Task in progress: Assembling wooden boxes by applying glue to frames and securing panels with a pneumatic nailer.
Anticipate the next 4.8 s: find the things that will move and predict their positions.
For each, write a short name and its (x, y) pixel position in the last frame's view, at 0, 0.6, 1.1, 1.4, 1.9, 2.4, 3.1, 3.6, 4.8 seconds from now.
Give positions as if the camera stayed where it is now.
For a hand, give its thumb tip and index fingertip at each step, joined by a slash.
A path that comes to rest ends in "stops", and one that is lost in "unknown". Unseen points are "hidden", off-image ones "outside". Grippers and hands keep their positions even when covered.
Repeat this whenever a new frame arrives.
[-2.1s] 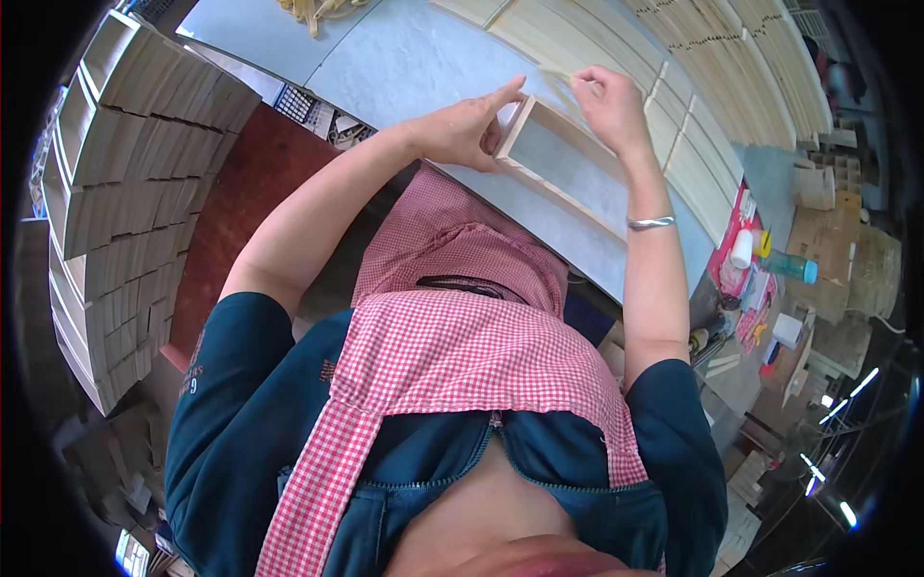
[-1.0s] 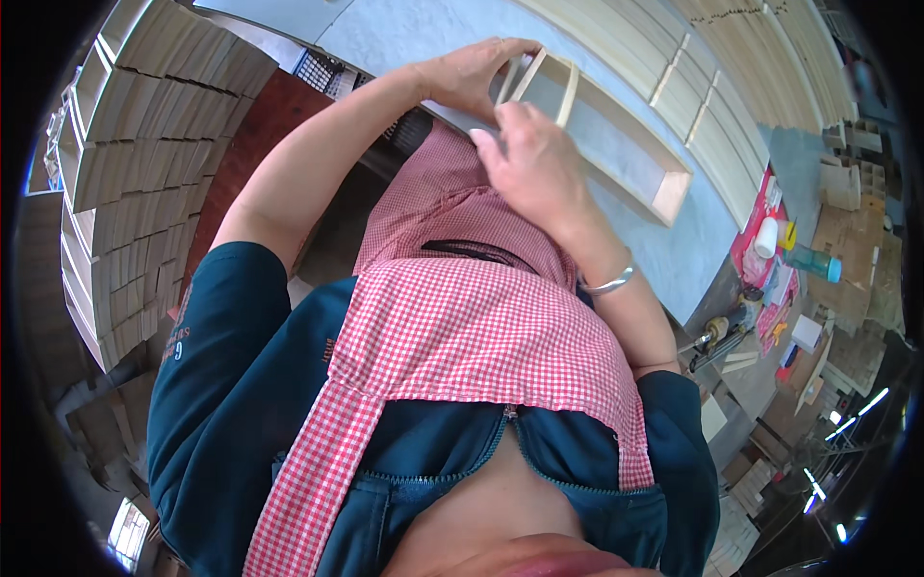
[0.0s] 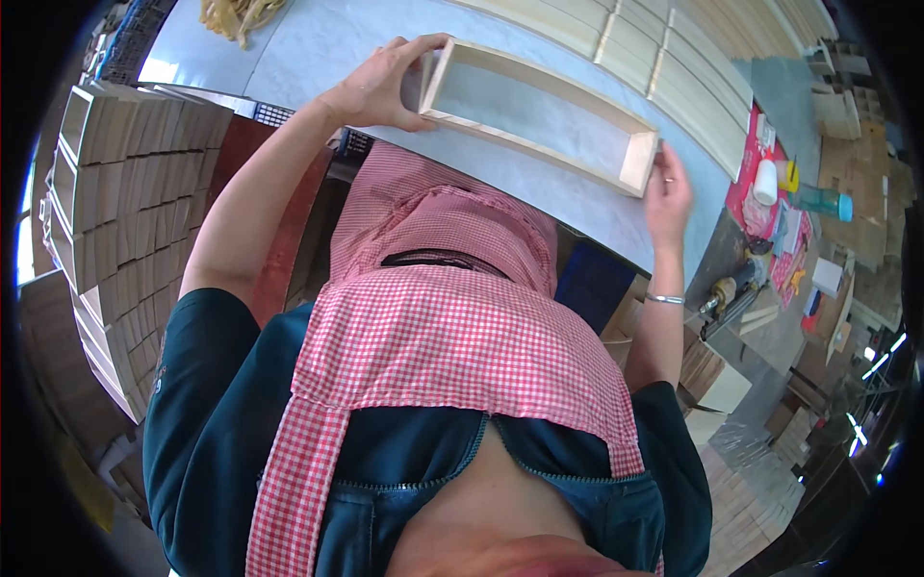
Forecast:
tan rubber band: (430, 76) (438, 74) (445, 72) (442, 75) (438, 94) (524, 149) (485, 159) hidden hidden
white glue bottle with red nozzle: (767, 180) (767, 180) (767, 180) (767, 180) (767, 180) (767, 180) (772, 181) (783, 192) (525, 127)
left hand: (424, 121)/(444, 40) (376, 78)/(380, 29) (430, 91)/(436, 95) (433, 96)/(426, 100) (439, 84)/(426, 99) (414, 95)/(416, 99) (317, 93)/(329, 90) (313, 132)/(322, 143) (302, 248)/(311, 259)
right hand: (643, 174)/(657, 147) (451, 89)/(483, 36) (450, 88)/(482, 33) (450, 87)/(481, 34) (416, 105)/(450, 104) (639, 188)/(645, 185) (753, 172)/(767, 176) (781, 191)/(782, 211) (518, 151)/(561, 101)

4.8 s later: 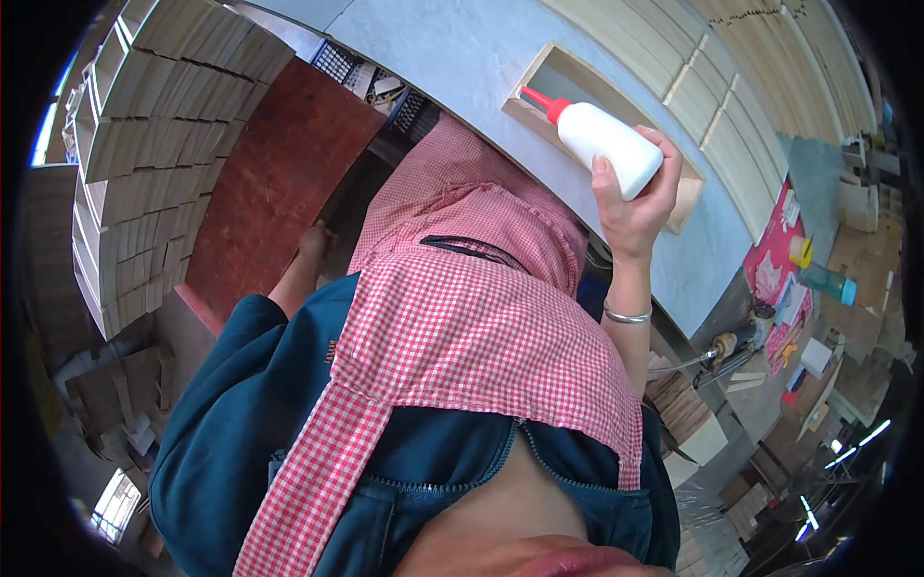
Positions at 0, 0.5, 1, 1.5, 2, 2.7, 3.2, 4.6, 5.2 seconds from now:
white glue bottle with red nozzle: (603, 144) (623, 111) (646, 119) (687, 169) (721, 226) (728, 264) (708, 300) (673, 259) (700, 304)
left hand: (324, 210)/(331, 223) (341, 199)/(347, 214) (336, 207)/(340, 222) (343, 203)/(343, 218) (342, 210)/(334, 211) (335, 199)/(346, 208) (346, 206)/(346, 209) (344, 214)/(345, 222) (337, 235)/(337, 232)
right hand: (590, 164)/(638, 131) (605, 122)/(654, 102) (631, 128)/(675, 113) (676, 176)/(714, 170) (711, 228)/(743, 228) (717, 264)/(749, 267) (700, 305)/(733, 303) (660, 260)/(700, 255) (694, 304)/(722, 306)

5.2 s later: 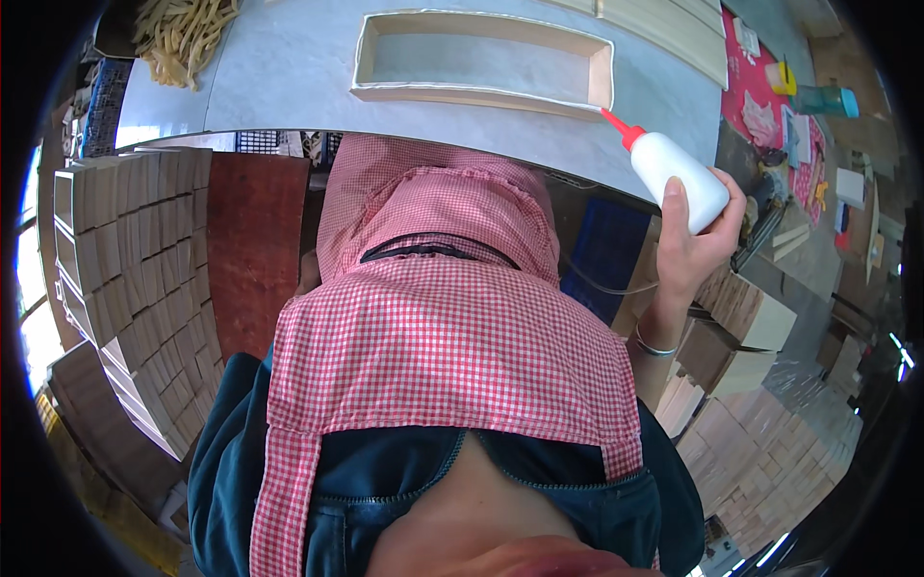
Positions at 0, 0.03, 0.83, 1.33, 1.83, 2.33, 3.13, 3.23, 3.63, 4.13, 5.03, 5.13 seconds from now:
white glue bottle with red nozzle: (676, 179) (679, 180) (767, 76) (752, 76) stops
thin wooden panel: hidden hidden hidden hidden (756, 371) (840, 366) (448, 46) (458, 42) (468, 49) (466, 54) (492, 59) (492, 58)
left hand: (333, 275)/(333, 271) (333, 278)/(333, 274) (353, 167)/(348, 157) (398, 138)/(395, 134) (452, 142)/(447, 143) (353, 159)/(357, 173) (346, 102)/(347, 95) (353, 95)/(345, 88) (371, 88)/(358, 83) (360, 91)/(356, 81) (346, 93)/(340, 88) (344, 95)/(337, 89)
right hand: (672, 183)/(709, 169) (674, 183)/(711, 171) (761, 78)/(775, 94) (766, 122)/(784, 125) (747, 352)/(739, 373) (788, 353)/(803, 357) (568, 98)/(539, 14) (572, 87)/(543, 7) (576, 90)/(549, 19) (565, 81)/(543, 27) (616, 119)/(618, 116) (612, 117)/(617, 116)

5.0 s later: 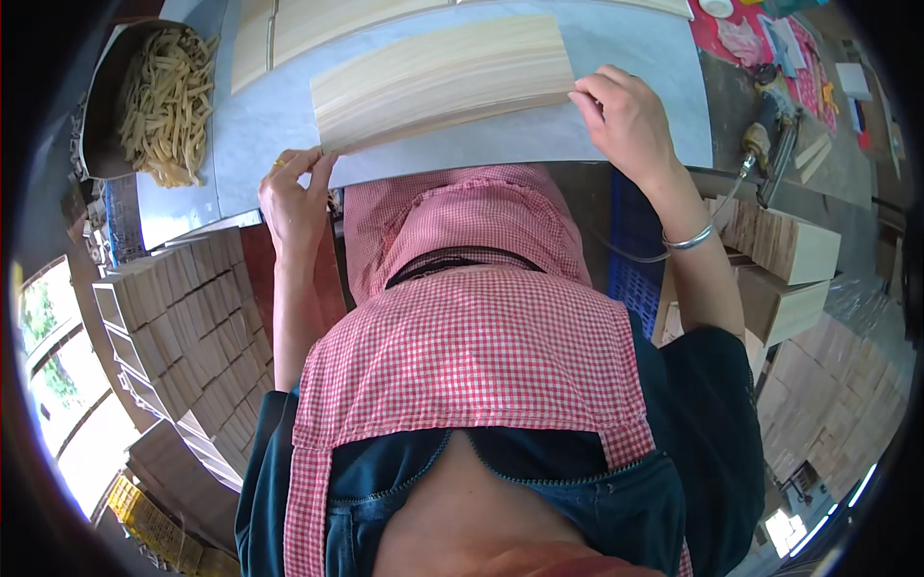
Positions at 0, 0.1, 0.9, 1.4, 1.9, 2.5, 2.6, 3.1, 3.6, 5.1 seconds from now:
yellow pneumatic nail gun: (770, 118) (770, 118) (770, 118) (770, 118) (770, 118) (783, 113) (788, 94) (688, 117) (683, 100) (640, 5)
left hand: (328, 158)/(321, 154) (326, 160)/(319, 156) (506, 119)/(487, 71) (515, 111)/(500, 73) (510, 108)/(494, 77) (528, 96)/(511, 62) (531, 96)/(512, 57) (547, 105)/(522, 66) (553, 97)/(534, 50) (542, 93)/(529, 46)
right hand: (583, 94)/(583, 91) (578, 94)/(581, 92) (545, 42)/(552, 35) (544, 40)/(552, 34) (588, 46)/(597, 34) (765, 120)/(778, 133) (768, 118)/(780, 127) (666, 156)/(673, 162) (656, 139)/(663, 141) (624, 50)/(644, 71)

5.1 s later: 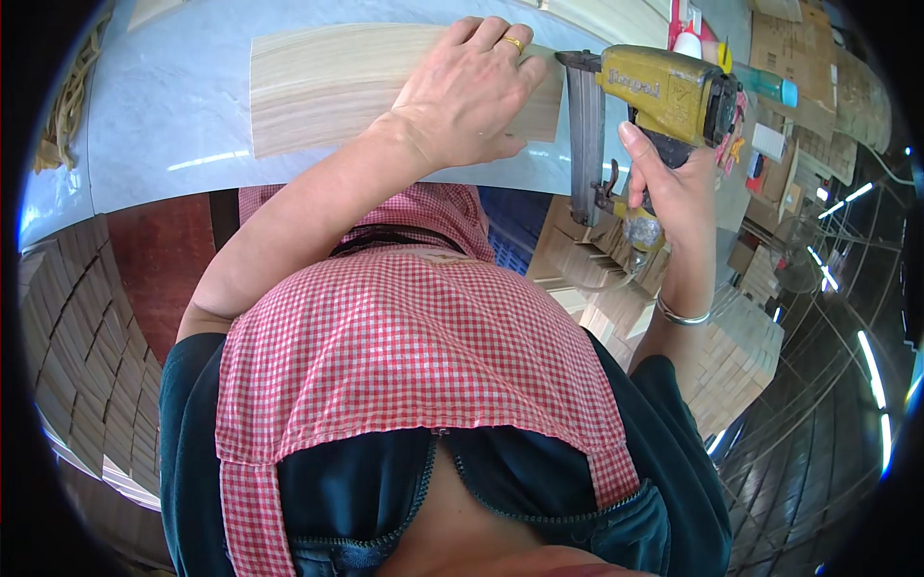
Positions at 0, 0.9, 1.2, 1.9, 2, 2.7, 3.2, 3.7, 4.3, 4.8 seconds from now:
rectangular wooden box frame: (407, 92) (415, 84) (478, 82) (483, 81) (474, 83) (491, 86) (481, 86) (472, 82) (463, 87) (463, 79)
thin wooden panel: (407, 87) (417, 80) (480, 78) (486, 77) (480, 78) (493, 77) (484, 78) (477, 74) (467, 78) (467, 74)
yellow pneumatic nail gun: (657, 94) (664, 165) (629, 179) (627, 175) (642, 178) (541, 180) (540, 176) (538, 124) (535, 95) (541, 25)
left hand: (509, 114)/(520, 65) (334, 107)/(342, 18) (409, 133)/(403, 52) (399, 130)/(414, 25) (375, 135)/(390, 24) (400, 134)/(409, 18) (400, 133)/(401, 15) (400, 130)/(391, 4) (388, 134)/(363, 6) (347, 127)/(308, 55)
right hand: (623, 132)/(625, 149) (625, 198)/(627, 208) (593, 214)/(599, 221) (578, 213)/(586, 214) (583, 215)/(592, 211) (497, 236)/(517, 213) (489, 236)/(506, 221) (491, 193)/(511, 189) (493, 173)/(521, 165) (515, 96)/(543, 109)

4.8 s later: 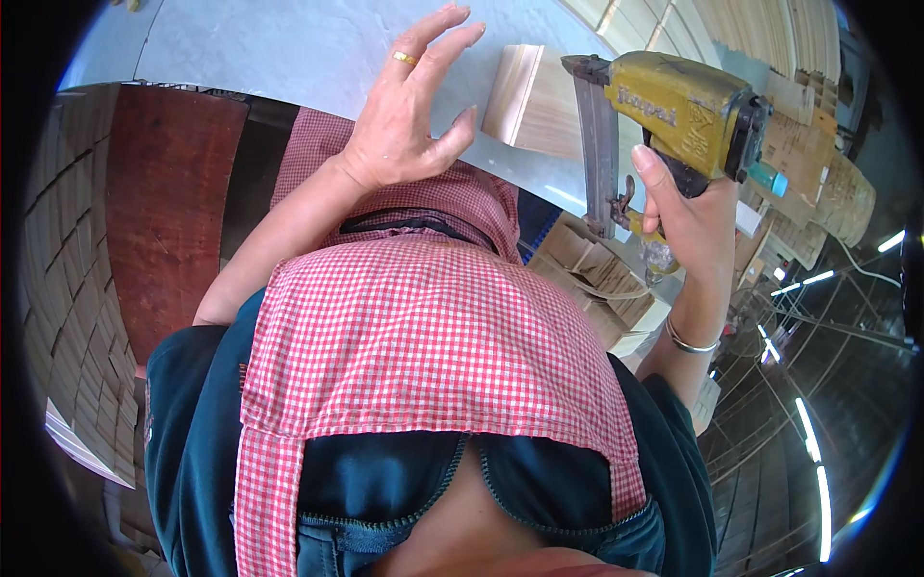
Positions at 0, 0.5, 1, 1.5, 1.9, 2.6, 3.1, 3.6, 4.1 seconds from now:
rectangular wooden box frame: (585, 113) (585, 113) (584, 117) (581, 118) (578, 119) (583, 122) (577, 104) (538, 54) (540, 68)
thin wooden panel: (595, 111) (595, 111) (591, 119) (586, 120) (583, 121) (588, 125) (573, 140) (530, 99) (533, 112)
yellow pneumatic nail gun: (676, 110) (693, 103) (741, 174) (748, 161) (750, 147) (757, 201) (673, 210) (663, 200) (680, 235)
left hand: (464, 108)/(487, 30) (464, 108)/(481, 46) (565, 146)/(595, 114) (566, 140)/(591, 105) (565, 141)/(588, 107) (562, 133)/(588, 108) (505, 127)/(504, 137) (461, 93)/(456, 107) (468, 105)/(475, 116)
right hand: (640, 148)/(645, 162) (629, 153)/(637, 156) (677, 185)/(678, 193) (674, 174)/(672, 185) (682, 170)/(683, 173) (698, 196)/(698, 201) (648, 213)/(668, 210) (641, 204)/(663, 206) (678, 204)/(695, 201)

